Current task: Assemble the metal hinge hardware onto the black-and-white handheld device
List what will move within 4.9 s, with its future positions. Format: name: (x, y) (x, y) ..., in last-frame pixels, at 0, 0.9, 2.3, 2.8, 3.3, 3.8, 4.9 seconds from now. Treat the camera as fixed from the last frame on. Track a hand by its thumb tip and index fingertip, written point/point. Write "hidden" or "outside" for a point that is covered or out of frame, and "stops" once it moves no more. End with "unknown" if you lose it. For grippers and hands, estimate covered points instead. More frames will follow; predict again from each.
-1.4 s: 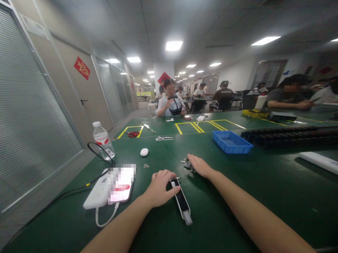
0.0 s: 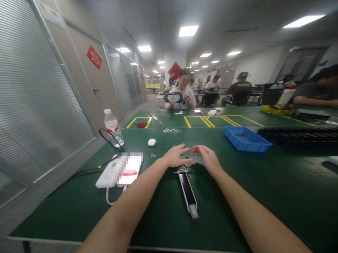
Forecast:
bunch of small metal hinge parts: (187, 162) (191, 162) (184, 161) (175, 160) (165, 158) (165, 158) hidden
left hand: (192, 161)/(190, 150) (174, 159)/(174, 160) (181, 163)/(186, 158) (175, 162)/(176, 156) (166, 162)/(161, 148) (165, 166)/(162, 148) (168, 163)/(173, 149)
right hand: (198, 146)/(193, 148) (194, 151)/(190, 154) (192, 159)/(186, 158) (195, 159)/(189, 158) (184, 181)/(178, 167) (183, 182)/(178, 169) (181, 182)/(179, 170)

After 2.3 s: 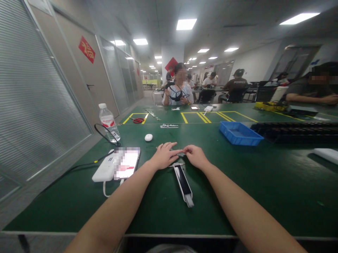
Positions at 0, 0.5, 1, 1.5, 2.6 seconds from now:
bunch of small metal hinge parts: (181, 155) (171, 154) (162, 152) (162, 152) hidden
left hand: (178, 157)/(182, 152) (171, 156)/(173, 150) (163, 157)/(158, 142) (162, 160)/(158, 143) (164, 157)/(170, 144)
right hand: (188, 153)/(182, 153) (190, 153)/(185, 152) (180, 173)/(174, 160) (179, 174)/(175, 162) (177, 174)/(175, 163)

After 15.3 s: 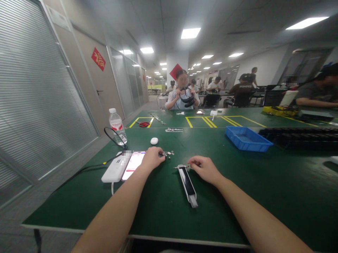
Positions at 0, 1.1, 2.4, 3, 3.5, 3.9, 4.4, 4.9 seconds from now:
bunch of small metal hinge parts: (166, 154) (166, 154) (165, 154) (167, 154) (155, 151) stops
left hand: (164, 157)/(164, 154) (160, 151)/(160, 153) (155, 153)/(160, 152) (160, 155)/(164, 148) (172, 157)/(173, 153) (178, 159)/(177, 158) (169, 158)/(173, 151) (173, 162)/(180, 152)
right hand: (192, 164)/(188, 165) (193, 165)/(188, 166) (192, 166)/(187, 167) (192, 166)/(187, 168) (192, 166)/(187, 167) (192, 166)/(187, 167) (192, 165)/(187, 167) (186, 168)/(185, 165)

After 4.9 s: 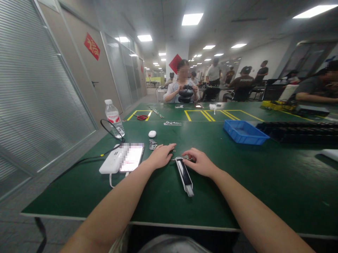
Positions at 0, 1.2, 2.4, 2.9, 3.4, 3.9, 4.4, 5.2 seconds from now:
left hand: (171, 155)/(177, 144) (169, 151)/(174, 146) (171, 160)/(173, 155) (172, 161)/(174, 155) (173, 161)/(174, 156) (173, 160)/(173, 155) (173, 161)/(174, 156) (176, 162)/(177, 157)

